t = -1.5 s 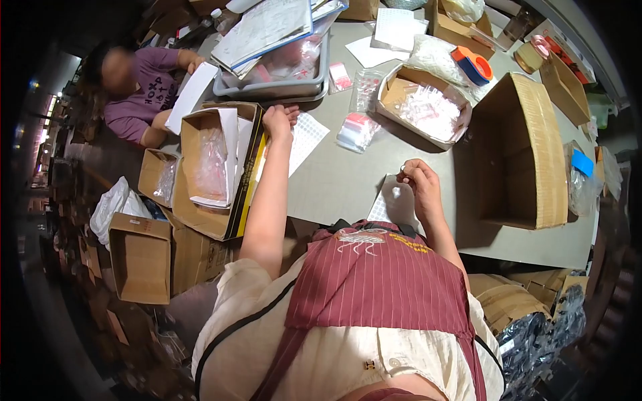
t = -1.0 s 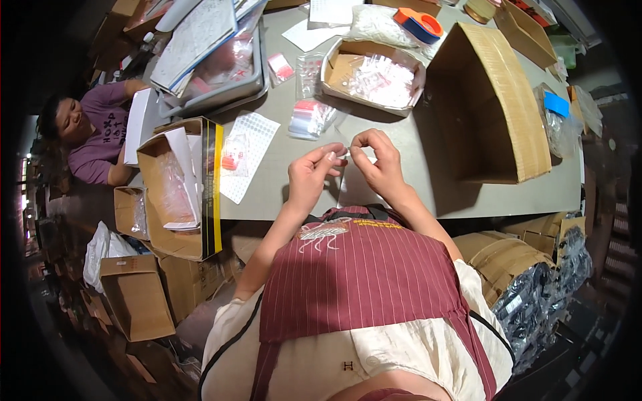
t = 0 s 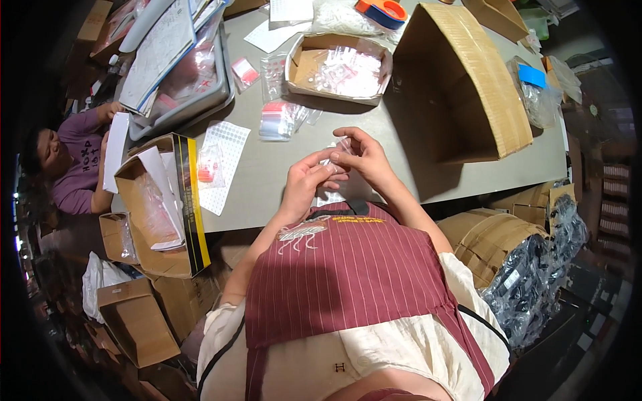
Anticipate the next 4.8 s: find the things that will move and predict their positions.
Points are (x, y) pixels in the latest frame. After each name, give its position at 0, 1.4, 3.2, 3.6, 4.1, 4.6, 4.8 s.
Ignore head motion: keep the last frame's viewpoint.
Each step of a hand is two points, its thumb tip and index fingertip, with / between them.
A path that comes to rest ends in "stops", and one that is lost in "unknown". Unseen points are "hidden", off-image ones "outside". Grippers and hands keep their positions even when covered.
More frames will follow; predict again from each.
small clear zip bags: (339, 153) (328, 158) (324, 143) (322, 141) (317, 145) stops
left hand: (331, 165)/(338, 151) (331, 169)/(326, 146) (317, 166)/(324, 154) (320, 171)/(324, 156) (321, 173)/(322, 166) stops
right hand: (333, 156)/(333, 135) (343, 164)/(340, 156) (338, 143)/(339, 146) (332, 152)/(336, 147) (322, 148)/(322, 141) (312, 118)/(311, 104) (302, 111)/(294, 93)

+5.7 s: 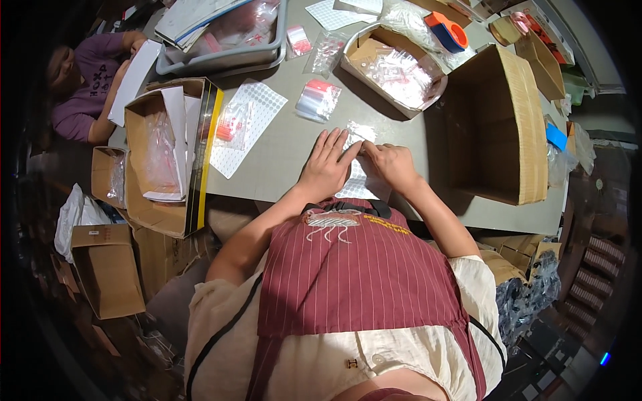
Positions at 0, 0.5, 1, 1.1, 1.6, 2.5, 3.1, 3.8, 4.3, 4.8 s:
left hand: (345, 161)/(352, 143) (345, 162)/(354, 150) (345, 163)/(355, 149) (343, 163)/(356, 150) (340, 165)/(353, 152) (325, 156)/(328, 134) (330, 155)/(331, 138) (360, 180)/(365, 167) (362, 172)/(368, 163) (363, 166)/(359, 163)
right hand: (369, 154)/(371, 150) (363, 145)/(352, 129) (362, 140)/(366, 122) (365, 132)/(372, 116) (363, 143)/(365, 130) (446, 131)/(456, 116) (431, 128)/(447, 120) (386, 177)/(387, 158) (386, 178)/(386, 169) (394, 174)/(394, 163)

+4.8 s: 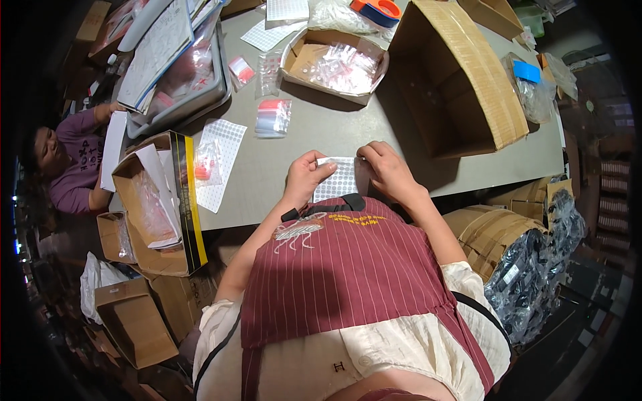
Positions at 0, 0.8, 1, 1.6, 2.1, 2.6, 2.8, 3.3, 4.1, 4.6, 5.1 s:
small clear zip bags: hidden hidden hidden (314, 117) (312, 121) (305, 127) (307, 125) (304, 127) (300, 132) (310, 121) (319, 119)
left hand: (334, 165)/(330, 164) (313, 151)/(313, 147) (283, 136)/(279, 121) (330, 153)/(329, 138) (327, 155)/(325, 144) (325, 157)/(321, 149) (326, 156)/(321, 151) (325, 157)/(322, 156) (326, 161)/(326, 154) (326, 156)/(323, 154) (333, 156)/(335, 137)
right hand: (367, 163)/(362, 153) (365, 163)/(366, 159) (364, 157)/(367, 155) (330, 117)/(333, 122) (328, 115)/(334, 108) (313, 120)/(310, 114) (313, 118)/(313, 110) (313, 124)/(310, 117) (299, 121)/(289, 114) (308, 109)/(314, 99) (354, 132)/(355, 131)

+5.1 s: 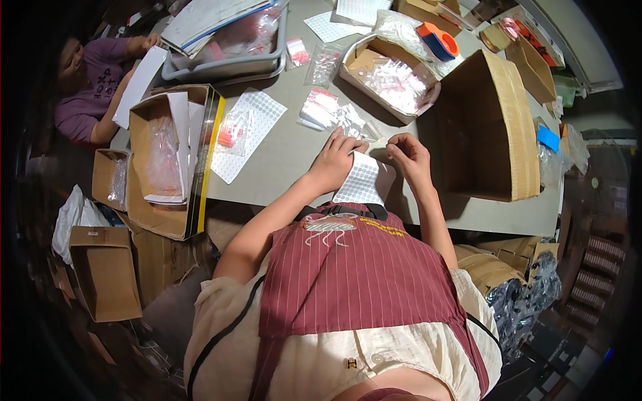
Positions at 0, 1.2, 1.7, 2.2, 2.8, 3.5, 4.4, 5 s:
white sheet of round stickers: (365, 180) (353, 182) (352, 184) (362, 183) stops
small clear zip bags: (357, 124) (357, 126) (358, 127) (346, 121) (345, 129) (345, 121) (361, 132) (347, 132)
left hand: (359, 162)/(367, 146) (347, 162)/(359, 149) (349, 161)/(366, 144) (343, 166)/(346, 159) (346, 167)/(346, 164) (347, 168)/(348, 165) (346, 167)/(353, 162) (343, 166)/(346, 163)
right hand: (387, 147)/(388, 146) (358, 170)/(359, 159) (359, 171)/(358, 161) (346, 128)/(349, 125) (347, 122)/(350, 120) (345, 117)/(346, 109) (379, 158)/(374, 147) (358, 135)/(354, 121)

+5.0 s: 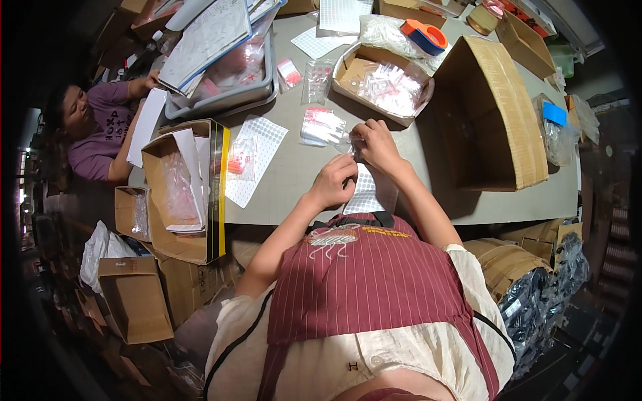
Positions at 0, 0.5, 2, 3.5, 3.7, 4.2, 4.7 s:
small clear zip bags: (350, 143) (437, 133) hidden hidden hidden hidden hidden
left hand: (350, 178)/(352, 174) (345, 168)/(348, 166) (357, 175)/(357, 154) (365, 171)/(364, 170) (365, 171)/(362, 171) (356, 167)/(352, 168) (355, 166)/(351, 161)
right hand: (362, 144)/(356, 131) (438, 134)/(439, 130) (383, 180)/(382, 166) (384, 179)/(386, 173) (387, 176)/(385, 165) (375, 172)/(371, 166) (354, 129)/(356, 124)

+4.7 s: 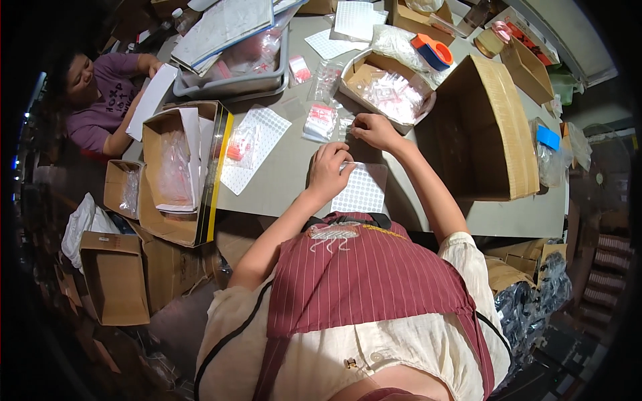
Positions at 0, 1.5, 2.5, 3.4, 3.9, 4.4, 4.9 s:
white sheet of round stickers: (359, 187) (359, 187) (358, 190) (358, 188) (359, 189) (370, 196) (370, 196)
small clear zip bags: (346, 126) (353, 128) (355, 137) (354, 134) (354, 136) (350, 142) (347, 139)
left hand: (352, 166)/(349, 161) (353, 158)/(354, 144) (354, 156)/(356, 139) (353, 157)/(356, 139) (353, 158)/(356, 140) (363, 180)/(365, 163) (369, 174)/(370, 158)
right hand: (354, 131)/(357, 127) (363, 136)/(372, 131) (370, 180)/(370, 166) (378, 178)/(376, 171) (380, 175)/(380, 169) (348, 137)/(350, 139) (352, 136)/(356, 130)

